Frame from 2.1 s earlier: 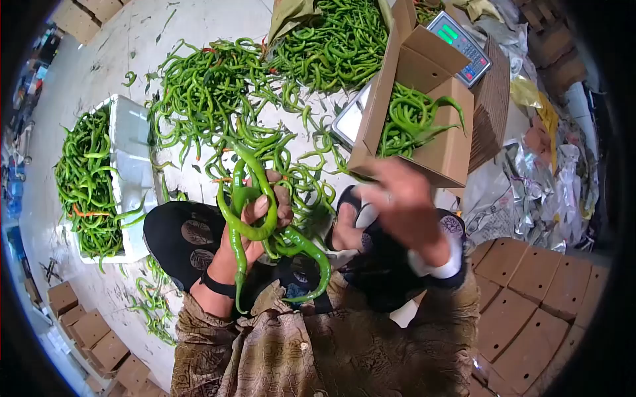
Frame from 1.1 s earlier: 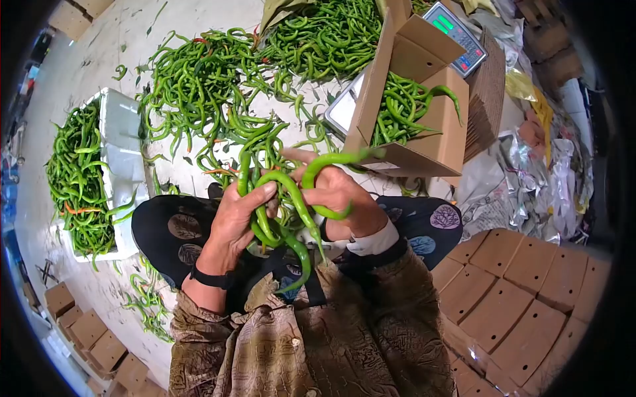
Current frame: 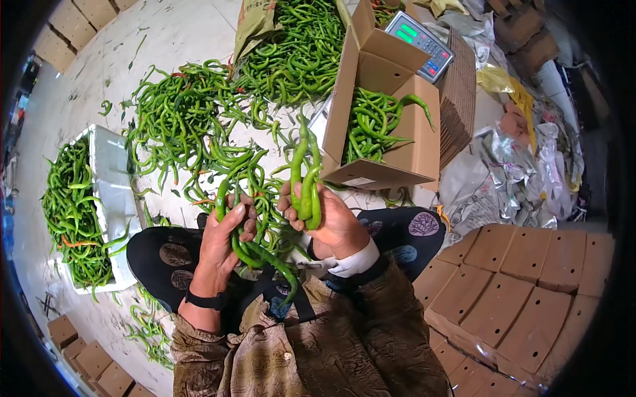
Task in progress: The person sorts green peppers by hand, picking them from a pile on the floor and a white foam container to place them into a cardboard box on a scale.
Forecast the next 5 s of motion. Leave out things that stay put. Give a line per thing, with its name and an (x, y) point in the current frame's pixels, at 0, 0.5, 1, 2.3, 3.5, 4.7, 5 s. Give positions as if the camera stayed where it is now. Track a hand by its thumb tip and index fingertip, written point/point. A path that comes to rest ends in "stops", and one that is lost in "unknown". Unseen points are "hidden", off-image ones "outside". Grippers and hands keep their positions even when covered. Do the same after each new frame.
bunch of light green peppers: (306, 184) (421, 114) hidden hidden hidden hidden hidden
bunch of green peppers: (248, 246) (239, 250) (240, 240) (312, 215) hidden hidden hidden
left hand: (239, 206)/(247, 200) (211, 201)/(227, 196) (212, 202)/(228, 184) (217, 196)/(225, 181) (162, 191)/(166, 184) (228, 164)/(225, 161) (245, 178)/(243, 179)
right hand: (310, 180)/(285, 188) (415, 132)/(413, 110) (271, 255)/(263, 250) (309, 215)/(296, 220) (405, 144)/(412, 124) (254, 189)/(257, 189) (243, 167)/(245, 165)

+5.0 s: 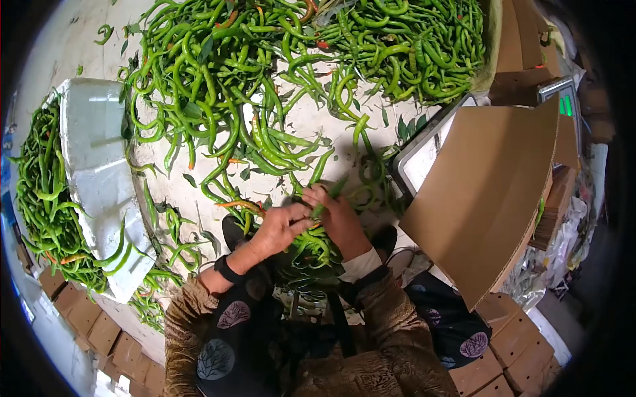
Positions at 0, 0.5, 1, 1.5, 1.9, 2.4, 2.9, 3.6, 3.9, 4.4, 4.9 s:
bunch of green peppers: (326, 198) (325, 162) (330, 169) (285, 183) (300, 187) (331, 190) (365, 141) (362, 174) (352, 188) (532, 326) hidden
left hand: (312, 222)/(306, 219) (267, 183)/(274, 174) (244, 208)/(234, 198) (255, 212)/(259, 200) (247, 201)/(260, 191) (305, 77)/(310, 57) (328, 144)/(334, 132) (270, 151)/(275, 143) (249, 161)/(261, 151) (268, 165)/(280, 142) (265, 214)/(260, 191)
right hand: (311, 199)/(310, 188) (314, 171)/(326, 170) (337, 168)/(329, 155) (274, 191)/(269, 188) (290, 201)/(286, 201) (323, 207)/(320, 206) (347, 159)/(350, 149) (347, 182)/(342, 183) (340, 192)/(329, 187) (533, 340)/(555, 310) (512, 295)/(542, 259)

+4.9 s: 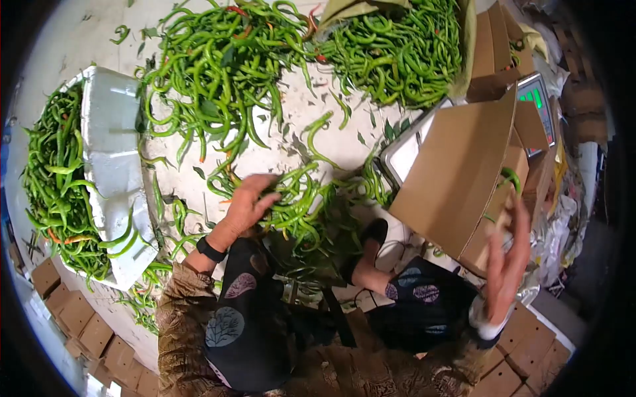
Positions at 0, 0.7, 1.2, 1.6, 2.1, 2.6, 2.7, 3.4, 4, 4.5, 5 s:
bunch of curved green peppers: hidden hidden hidden hidden (348, 146) (323, 176) (321, 170) (296, 157) (391, 185) (479, 302) (443, 344)
bunch of long green peppers: hidden hidden hidden hidden hidden hidden hidden (262, 163) (255, 197) outside (405, 361)
left hand: (273, 194)/(269, 173) (266, 142)/(283, 119) (266, 188)/(273, 159) (230, 169)/(228, 171) (253, 170)/(252, 155) (258, 180)/(261, 155) (261, 177)/(264, 151) (256, 186)/(261, 169) (250, 245)/(251, 196) outside/(365, 394) (398, 375)/(392, 359)
right hand: (489, 231)/(510, 201) (288, 168)/(290, 152) (313, 184)/(315, 181) (294, 151)/(305, 152) (350, 141)/(345, 142) (318, 179)/(317, 177) (314, 175)/(314, 173) (295, 175)/(294, 161) (395, 200)/(371, 188) (466, 322)/(463, 303) (417, 371)/(417, 348)

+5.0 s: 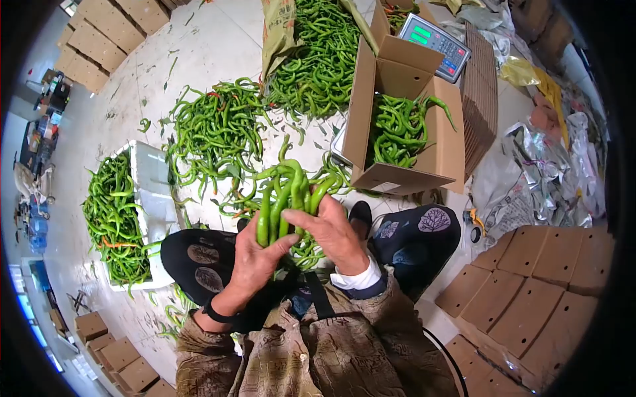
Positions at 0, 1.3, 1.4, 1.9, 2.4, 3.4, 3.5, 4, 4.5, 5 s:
bunch of curved green peppers: (316, 194) (332, 205) (332, 202) (410, 116) hidden hidden hidden hidden hidden hidden
bunch of long green peppers: (276, 203) (227, 236) (229, 236) (232, 229) (293, 207) (300, 209) (300, 207) (316, 199) (303, 204) (352, 181)
left hand: (292, 236)/(283, 219) (230, 263)/(235, 248) (235, 262)/(238, 248) (235, 263)/(248, 242) (291, 255)/(285, 235) (282, 243)/(273, 211) (306, 247)/(296, 209) (268, 252)/(263, 233) (274, 248)/(275, 229) (269, 244)/(277, 234)
right hand: (292, 215)/(291, 198) (370, 208)/(347, 201) (366, 208)/(346, 198) (417, 133)/(426, 117) (295, 223)/(288, 213) (312, 218)/(302, 203) (299, 221)/(296, 202) (335, 189)/(324, 188) (314, 206)/(307, 196) (363, 188)/(361, 161)

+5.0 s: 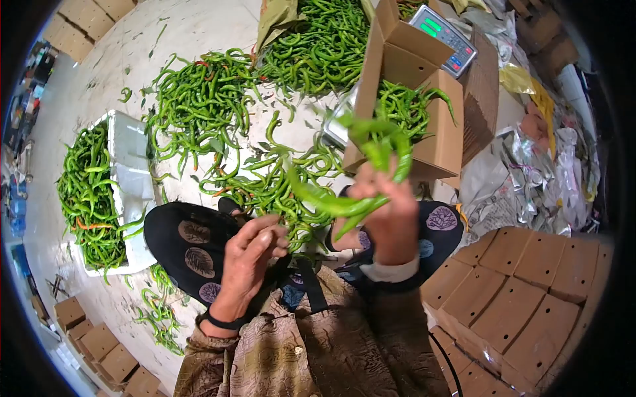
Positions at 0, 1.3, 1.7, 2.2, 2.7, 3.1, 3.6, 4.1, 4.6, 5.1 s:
large handful of green peppers: (283, 198) (294, 188) (293, 190) (218, 157) (62, 217) (82, 221) (89, 221) hidden hidden hidden
left hand: (266, 232)/(274, 220) (285, 203)/(273, 164) (287, 207)/(282, 176) (217, 177)/(199, 144) (54, 229)/(53, 221) (104, 240)/(78, 253) (99, 252)/(93, 253) (155, 225)/(151, 212) (238, 165)/(235, 155) (262, 128)/(265, 116)
right hand: (381, 176)/(378, 146) (311, 197)/(303, 206) (295, 195)/(285, 199) (223, 161)/(217, 164) (65, 216)/(67, 221) (87, 236)/(93, 236) (136, 203)/(143, 205) (280, 172)/(277, 174) (313, 160)/(323, 154) (323, 166)/(333, 151)

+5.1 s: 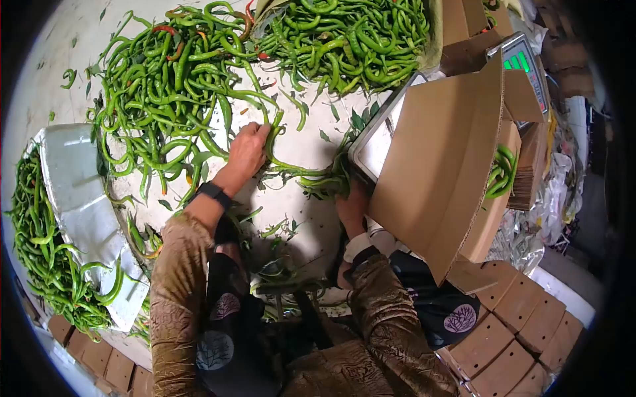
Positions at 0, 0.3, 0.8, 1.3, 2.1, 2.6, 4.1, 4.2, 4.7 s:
small handful of green peppers: (318, 177) (294, 219) hidden hidden hidden hidden hidden hidden hidden
heap of green peppers: (167, 84) (167, 84) (170, 79) (195, 117) (213, 139) (216, 142) stops
curved red pepper: (165, 29) (165, 29) (165, 29) (211, 76) (280, 108) stops
left hand: (261, 147)/(267, 129) (287, 212)/(294, 203) (164, 62)/(142, 39) (191, 106)/(184, 66) (190, 157)/(176, 117) (227, 155)/(208, 106) (58, 276)/(63, 182) unknown
right hand: (338, 194)/(353, 176) (320, 227)/(319, 216) (244, 207)/(245, 193) (252, 168)/(253, 158) (264, 158)/(268, 150) (230, 138)/(238, 119) (285, 151)/(297, 129) (280, 194)/(273, 173) outside

